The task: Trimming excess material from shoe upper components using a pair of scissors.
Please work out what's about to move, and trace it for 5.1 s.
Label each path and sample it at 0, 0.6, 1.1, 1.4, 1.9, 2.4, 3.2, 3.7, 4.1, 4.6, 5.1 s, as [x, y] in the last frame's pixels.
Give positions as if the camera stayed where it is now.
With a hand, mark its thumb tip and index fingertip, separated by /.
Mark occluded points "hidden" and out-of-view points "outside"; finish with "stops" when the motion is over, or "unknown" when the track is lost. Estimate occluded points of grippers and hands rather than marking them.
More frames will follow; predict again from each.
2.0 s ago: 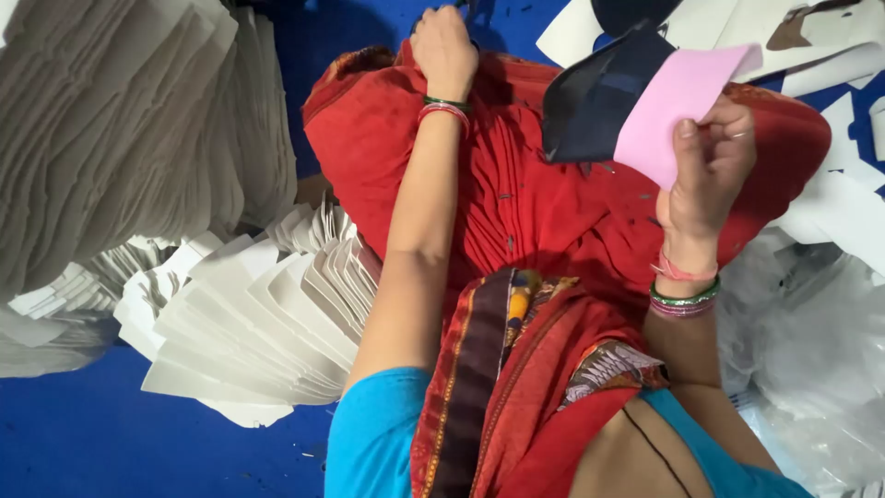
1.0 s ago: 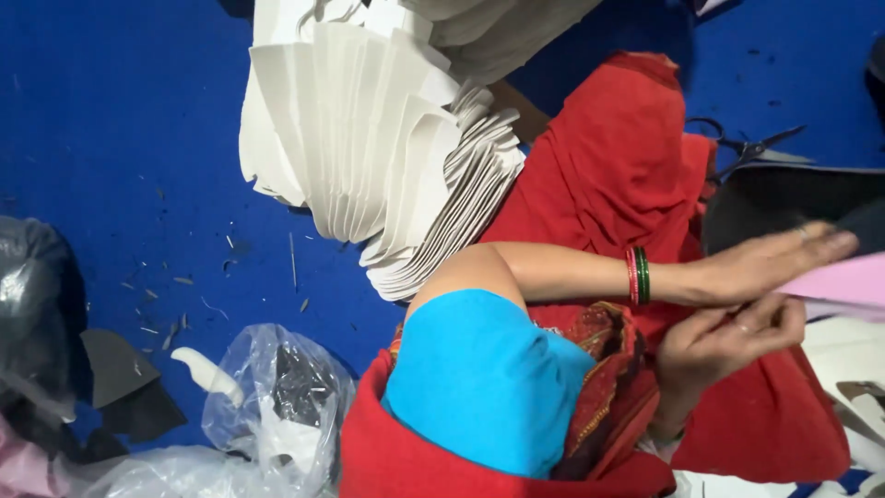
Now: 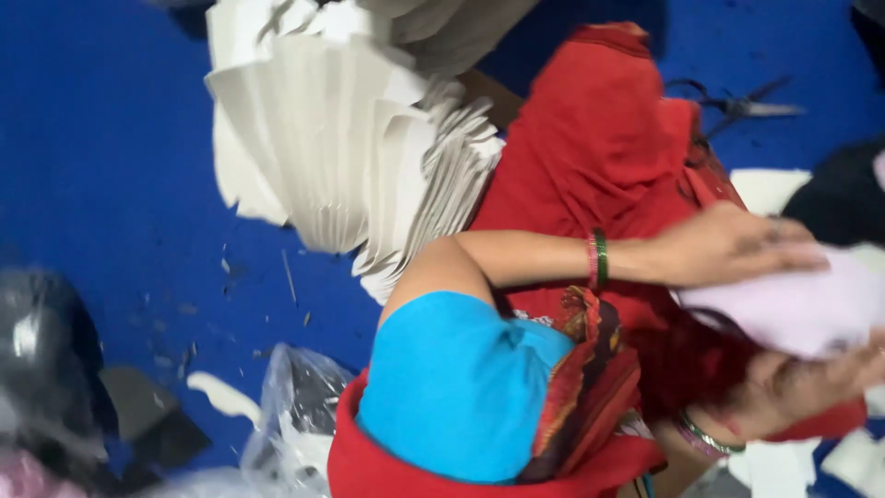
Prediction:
large metal scissors: [737, 107] [737, 107] [737, 107] [737, 107] [687, 108] [695, 70] [745, 134] [786, 198] [735, 211] [682, 284] [664, 284]
pink and navy shoe upper: [788, 302] [751, 298] [724, 308] [701, 291] [835, 364] [870, 391] [827, 358] [811, 348] [857, 399] [852, 402] [848, 392]
left hand: [803, 264]/[820, 251] [732, 233]/[726, 253] [754, 259]/[723, 269] [765, 253]/[752, 237] [673, 79]/[679, 74] [697, 29]/[691, 28] [762, 155]/[772, 160] [755, 281]/[777, 245] [740, 289]/[732, 263] [628, 256]/[691, 240] [616, 255]/[655, 245]
right hand: [860, 349]/[857, 334] [845, 342]/[817, 318] [834, 338]/[799, 329] [715, 337]/[714, 305] [802, 376]/[824, 338] outside [762, 337]/[823, 341] [714, 351]/[754, 333] [797, 391]/[833, 376] [784, 393]/[828, 384] [782, 371]/[816, 369]

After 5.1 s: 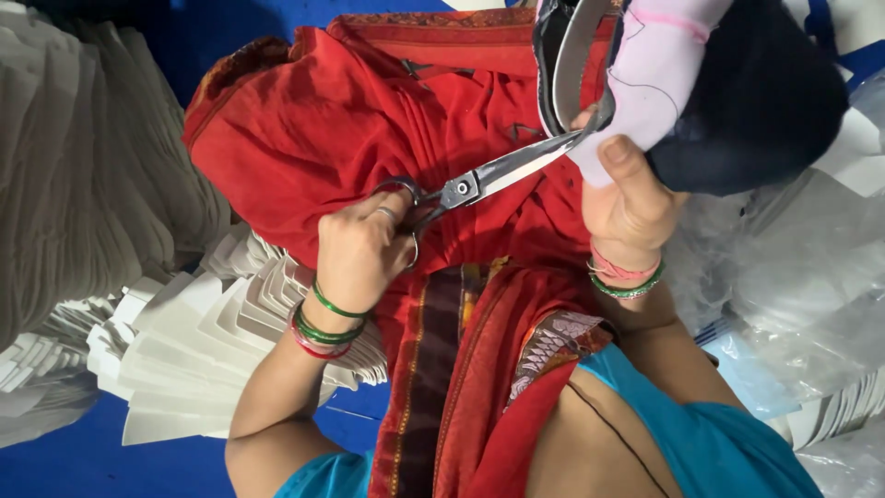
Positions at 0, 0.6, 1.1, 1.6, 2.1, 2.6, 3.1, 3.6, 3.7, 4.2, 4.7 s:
large metal scissors: [470, 187] [475, 186] [483, 192] [497, 201] [532, 193] [533, 186] [536, 192] [431, 165] [457, 176] [517, 222] [506, 212]
pink and navy shoe upper: [680, 89] [668, 104] [687, 111] [694, 103] [717, 99] [690, 102] [673, 103] [662, 60] [685, 69] [684, 98] [705, 95]
left hand: [403, 231]/[407, 196] [415, 233]/[419, 192] [433, 246]/[436, 197] [444, 267]/[445, 226] [481, 264]/[479, 226] [495, 262]/[486, 226] [518, 266]/[499, 255] [457, 235]/[445, 214] [456, 242]/[446, 219] [495, 292]/[493, 270] [485, 286]/[470, 273]
right hand: [613, 144]/[639, 100] [597, 152]/[618, 106] [617, 141]/[619, 97] [619, 140]/[618, 87] [628, 141]/[629, 88] [601, 152]/[602, 102] [549, 175]/[582, 148] [608, 117]/[612, 76] [620, 117]/[623, 62] [608, 181]/[599, 126] [600, 183]/[606, 132]

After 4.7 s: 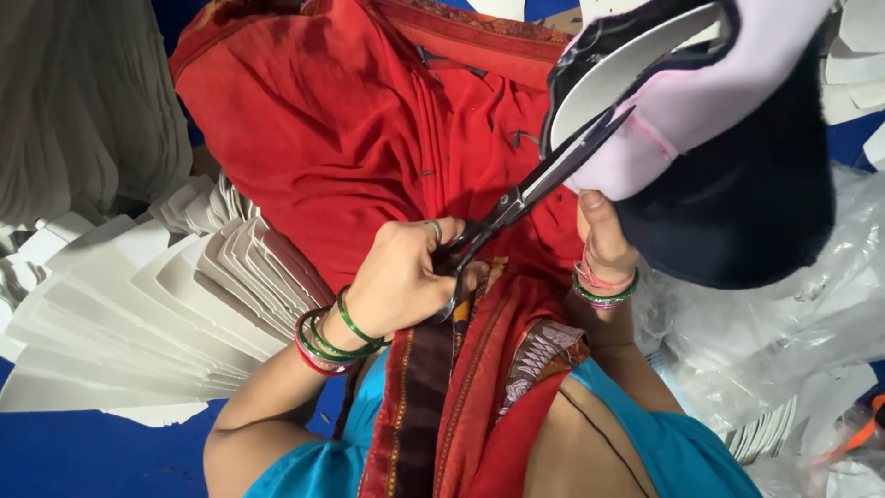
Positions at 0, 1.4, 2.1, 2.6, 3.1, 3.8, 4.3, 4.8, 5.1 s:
large metal scissors: [519, 201] [519, 192] [514, 202] [514, 200] [478, 171] [471, 206] [464, 205] [466, 194] [471, 189]
pink and navy shoe upper: [694, 136] [680, 147] [652, 130] [639, 139] [636, 143] [631, 150] [626, 146] [625, 146] [629, 154]
left hand: [480, 272]/[466, 258] [476, 261]/[468, 231] [479, 289]/[490, 267] [480, 285]/[491, 268] [481, 269]/[480, 261] [416, 280]/[401, 257] [405, 275]/[395, 250] [431, 256]/[412, 245] [437, 249]/[420, 228]
right hand: [591, 198]/[604, 152] [566, 202]/[562, 169] [576, 207]/[582, 162] [564, 216]/[559, 179] [553, 213]/[538, 173] [588, 243]/[568, 200] [579, 246]/[558, 202] [551, 219]/[542, 182] [541, 212]/[533, 188]

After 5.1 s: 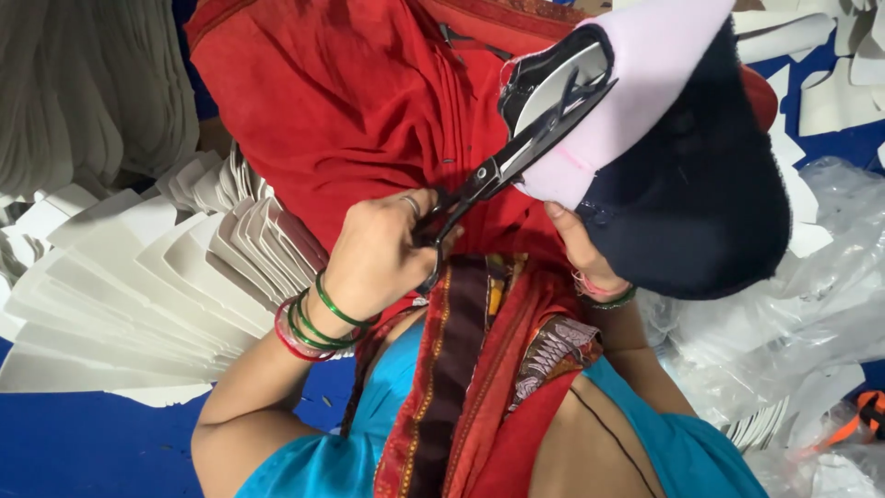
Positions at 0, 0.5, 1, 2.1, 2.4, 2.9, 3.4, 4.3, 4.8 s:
large metal scissors: [489, 174] [503, 159] [510, 146] [493, 158] [472, 127] [557, 135] [307, 66] [498, 187] [495, 189]
pink and navy shoe upper: [653, 145] [637, 140] [632, 140] [691, 152] [669, 136] [593, 137] [623, 92] [650, 103] [659, 110]
left hand: [452, 235]/[434, 213] [495, 228]/[463, 224] [494, 220]/[462, 215] [437, 225]/[436, 173] [455, 199]/[453, 162] [559, 182]/[533, 120] [410, 178]/[416, 175] [447, 239]/[429, 217] [460, 235]/[426, 227]
right hand: [556, 201]/[549, 176] [536, 176]/[560, 158] [544, 168]/[548, 145] [566, 190]/[558, 166] [550, 185]/[556, 166] [600, 226]/[554, 112] [608, 158]/[608, 81] [598, 162]/[606, 110] [570, 167]/[579, 118]

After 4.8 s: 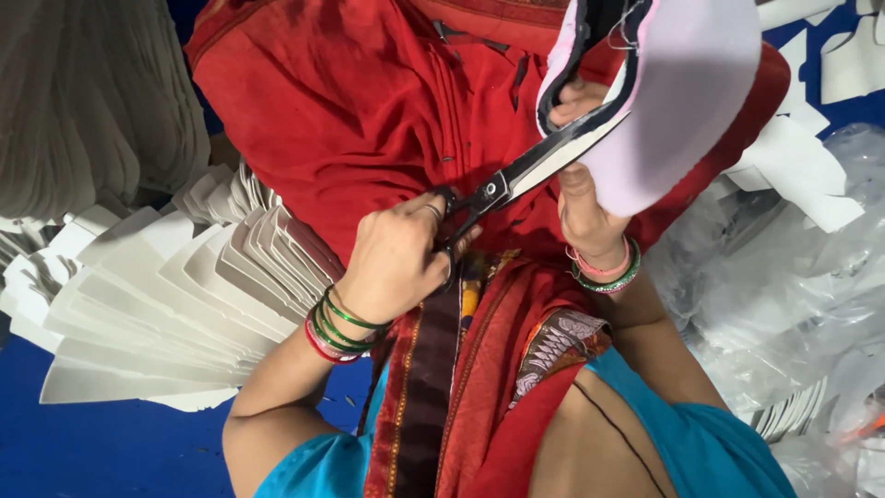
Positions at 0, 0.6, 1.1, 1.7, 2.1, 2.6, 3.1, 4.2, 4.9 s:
large metal scissors: [498, 188] [440, 154] [473, 164] [468, 163] [481, 161] [453, 179] [458, 175] [494, 185] [488, 193]
pink and navy shoe upper: [657, 97] [621, 85] [622, 90] [653, 91] [631, 101] [645, 109] [640, 109] [620, 118] [625, 122]
left hand: [465, 236]/[431, 231] [460, 214]/[450, 198] [454, 218]/[430, 202] [410, 195]/[404, 163] [430, 214]/[422, 191] [390, 237]/[396, 188] [390, 210]/[396, 184] [443, 250]/[442, 206] [461, 247]/[429, 251]
right hand: [569, 162]/[575, 111] [627, 133]/[632, 56] [641, 127]/[641, 73] [618, 125]/[620, 82] [599, 138]/[605, 84] [662, 132]/[632, 91] [642, 149]/[629, 95] [630, 144]/[616, 90] [605, 158]/[617, 91]

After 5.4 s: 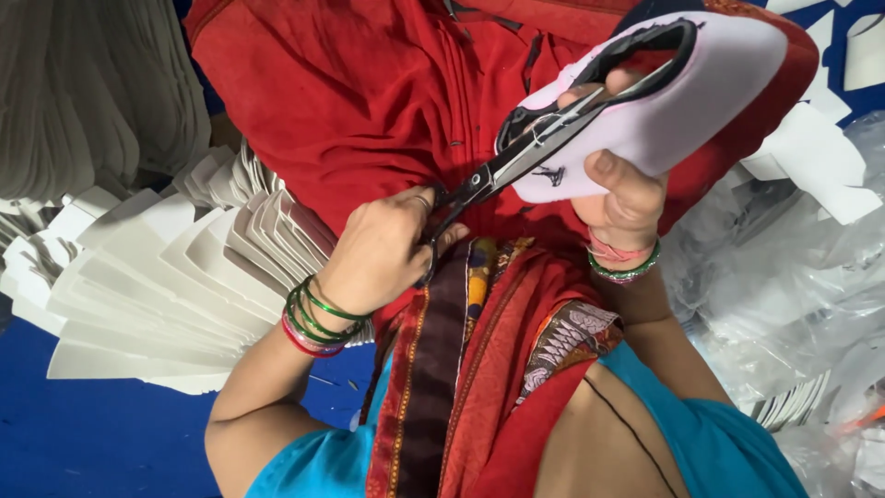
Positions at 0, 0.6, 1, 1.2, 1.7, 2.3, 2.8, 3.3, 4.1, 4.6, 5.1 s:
large metal scissors: [484, 178] [455, 162] [469, 189] [462, 188] [435, 140] [417, 88] [530, 87] [445, 133] [486, 156] [509, 158] [524, 156]
pink and navy shoe upper: [650, 100] [685, 81] [689, 101] [682, 102] [666, 84] [735, 76] [643, 82] [692, 74] [673, 99] [660, 99] [633, 104]
left hand: [460, 229]/[416, 229] [443, 221]/[428, 200] [422, 235]/[403, 210] [401, 237]/[394, 208] [429, 175]/[425, 138] [440, 147]/[428, 123] [552, 126]/[523, 86] [444, 168]/[430, 161] [417, 188]/[413, 174] [451, 205]/[448, 149] [458, 212]/[459, 178]
right hand: [596, 156]/[618, 86] [655, 126]/[673, 42] [625, 175]/[620, 106] [615, 182]/[603, 117] [664, 72]/[653, 28] [628, 91]/[647, 44] [604, 114]/[610, 62] [710, 95]/[682, 50] [642, 126]/[664, 62] [630, 126]/[659, 66] [590, 140]/[627, 72]

